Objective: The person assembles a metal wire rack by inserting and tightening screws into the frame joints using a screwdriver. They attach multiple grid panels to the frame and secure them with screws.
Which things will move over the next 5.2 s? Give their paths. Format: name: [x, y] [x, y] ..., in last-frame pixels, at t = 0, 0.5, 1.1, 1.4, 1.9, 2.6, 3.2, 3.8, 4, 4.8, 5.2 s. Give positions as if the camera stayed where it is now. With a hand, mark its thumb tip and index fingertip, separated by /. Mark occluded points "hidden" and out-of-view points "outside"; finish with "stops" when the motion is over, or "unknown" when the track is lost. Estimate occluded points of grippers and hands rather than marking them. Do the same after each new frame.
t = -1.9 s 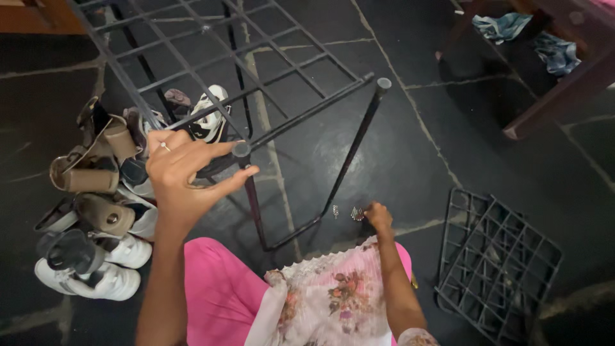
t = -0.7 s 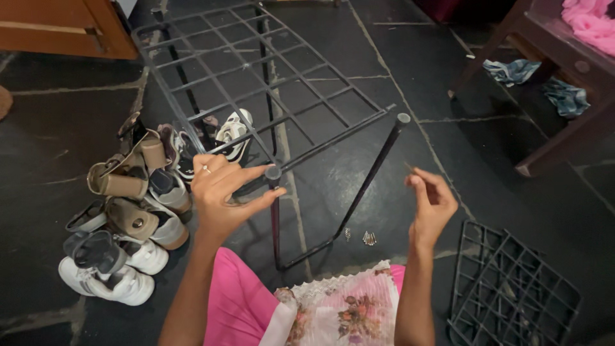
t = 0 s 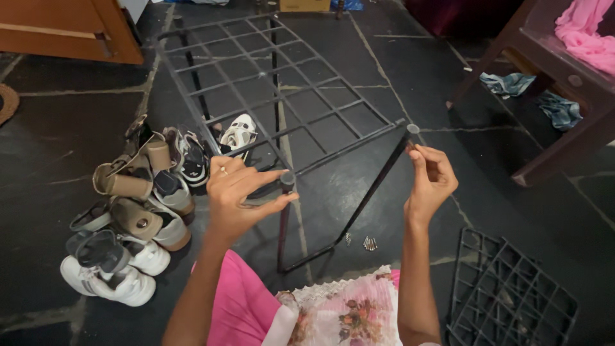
black metal wire rack: [276, 108] [275, 109] [273, 110] [273, 111] [276, 115] [297, 99] [296, 108] [283, 114] [277, 118] [327, 114] [334, 117]
left hand: [294, 197]/[278, 175] [296, 199]/[279, 177] [294, 200]/[278, 178] [295, 203]/[278, 180] [293, 209]/[279, 185] [258, 158]/[249, 133] [239, 181]/[240, 155] [217, 184]/[212, 163] [209, 193]/[207, 169] [264, 177]/[261, 156] [260, 175]/[262, 151]
right hand: [414, 150]/[417, 148] [412, 143]/[415, 147] [412, 142]/[414, 155] [413, 141]/[415, 154] [412, 146]/[410, 121] [394, 142]/[398, 132] [389, 172]/[397, 159] [368, 193]/[373, 174] [366, 193]/[370, 175] [412, 186]/[420, 175] [404, 201]/[414, 190]

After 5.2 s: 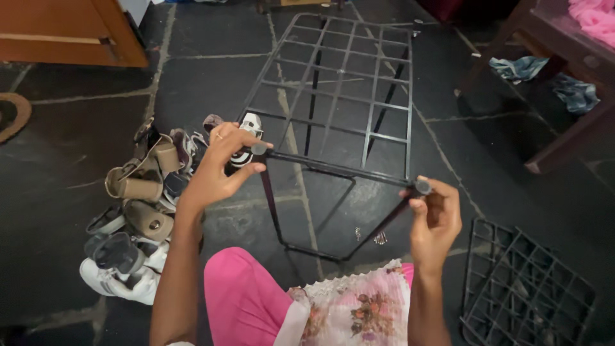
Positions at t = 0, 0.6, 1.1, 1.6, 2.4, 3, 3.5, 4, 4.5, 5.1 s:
black metal wire rack: [338, 111] [339, 115] [336, 115] [334, 113] [310, 111] [309, 116] [328, 110] [333, 114] [335, 119] [333, 121]
small metal nut: hidden hidden hidden hidden hidden hidden hidden [363, 215] [386, 209] [388, 214]
left hand: [266, 172]/[267, 147] [260, 167]/[259, 147] [255, 182]/[230, 134] [379, 227]/[373, 208] [331, 228]/[327, 217] [341, 224]/[342, 212] [356, 225]/[355, 202] [381, 228]/[373, 222] [384, 234]/[384, 248] [380, 237]/[381, 250]
right hand: [412, 194]/[422, 182] [408, 207]/[417, 191] [404, 219]/[418, 190] [402, 225]/[405, 200] [373, 219]/[373, 218] [356, 223]/[362, 221] [363, 220]/[365, 217] [361, 209]/[361, 210] [390, 211]/[384, 208] [396, 216]/[385, 213]

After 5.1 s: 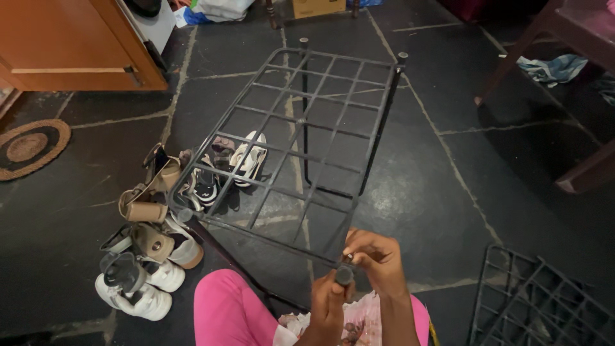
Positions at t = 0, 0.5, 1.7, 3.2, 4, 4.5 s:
left hand: [337, 284]/[347, 295] [334, 288]/[347, 296] [341, 285]/[336, 263] [351, 290]/[338, 260] [340, 298]/[329, 264] [341, 289]/[327, 258]
right hand: [356, 260]/[349, 255] [354, 259]/[347, 258] [358, 258]/[351, 260] [358, 259]/[359, 262] [357, 262]/[353, 265] [368, 258]/[351, 264]

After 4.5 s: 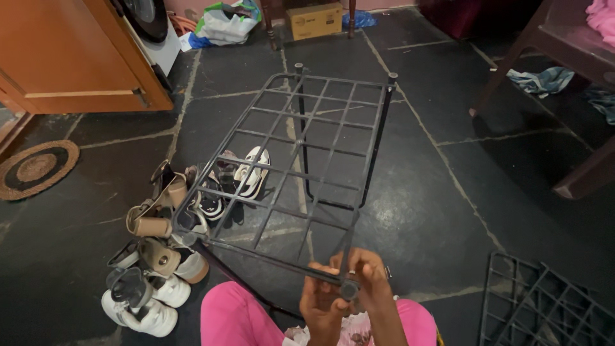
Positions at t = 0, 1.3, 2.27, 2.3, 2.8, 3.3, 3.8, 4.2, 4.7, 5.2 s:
yellow-handled screwdriver: [440, 339] [440, 339] [440, 339] [440, 339] [440, 339] [440, 339] [440, 339] [444, 335] [448, 330] [458, 299]
left hand: [345, 301]/[332, 271] [352, 305]/[341, 275] [353, 304]/[343, 273] [352, 303]/[343, 273] [359, 299]/[347, 272] [366, 299]/[352, 269] [355, 291]/[347, 253] [360, 282]/[362, 262] [354, 272]/[353, 260] [365, 257]/[362, 246]
right hand: [370, 269]/[354, 276] [367, 273]/[357, 277] [366, 274]/[362, 283] [365, 275]/[362, 284] [384, 265]/[361, 279] [372, 255]/[366, 276] [446, 305]/[454, 309] [441, 336]/[453, 333] [457, 325]/[462, 323] [467, 304]/[472, 299]

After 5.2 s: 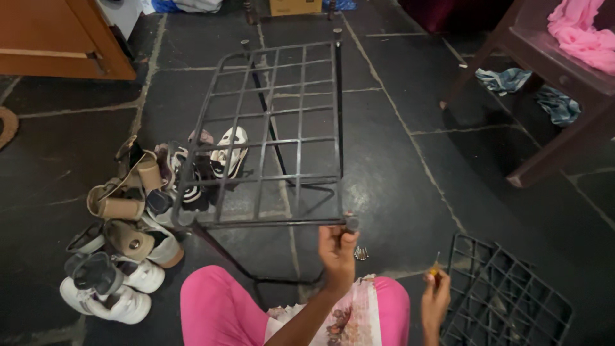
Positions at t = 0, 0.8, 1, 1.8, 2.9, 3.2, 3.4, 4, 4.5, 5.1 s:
black metal wire rack: [271, 142] [269, 160] [279, 157] [310, 145] [320, 136] [324, 136] [324, 137] [321, 137] [322, 139] [325, 141]
yellow-handled screwdriver: [434, 269] outside [171, 306] [219, 229] [284, 168] [290, 168] [292, 168] [289, 171] [289, 173] [297, 174]
left hand: [350, 233]/[346, 223] [373, 216]/[363, 212] [388, 221]/[378, 218] [405, 225]/[395, 217] [256, 199]/[248, 200] [254, 191]/[250, 189] [252, 194]/[245, 193] [246, 195]/[241, 192] [254, 193]/[247, 192] [250, 193]/[243, 195]
right hand: [432, 274]/[436, 269] [361, 260]/[372, 245] [282, 254]/[298, 228] [284, 205]/[303, 199] [281, 178]/[299, 170] [282, 179]/[298, 170] [283, 180]/[298, 170] [280, 182]/[295, 174] stops

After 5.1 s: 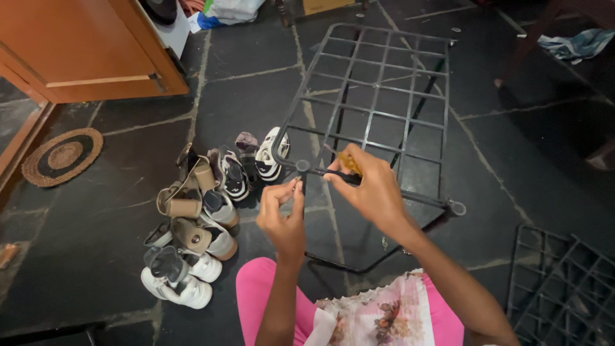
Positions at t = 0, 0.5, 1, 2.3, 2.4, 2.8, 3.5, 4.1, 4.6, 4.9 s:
black metal wire rack: [370, 130] [370, 128] [371, 129] [388, 136] [392, 136] [406, 138] [408, 138] [386, 130] [332, 122] [323, 126]
yellow-handled screwdriver: [345, 161] [348, 162] [354, 164] [463, 195] [469, 196] [497, 209] [504, 211] [454, 200] [330, 176] [321, 181]
left hand: [299, 185]/[292, 187] [300, 187]/[294, 189] [308, 185]/[298, 191] [386, 222]/[370, 229] [388, 223]/[374, 232] [412, 233]/[399, 240] [416, 232]/[401, 240] [387, 224]/[351, 206] [296, 193]/[292, 180] [293, 200]/[288, 186]
right hand: [326, 177]/[342, 165] [326, 177]/[338, 165] [330, 176]/[346, 167] [427, 206]/[451, 206] [432, 206]/[456, 208] [458, 220]/[486, 217] [463, 220]/[490, 220] [419, 210]/[444, 212] [312, 191]/[328, 183] [304, 195]/[315, 180]

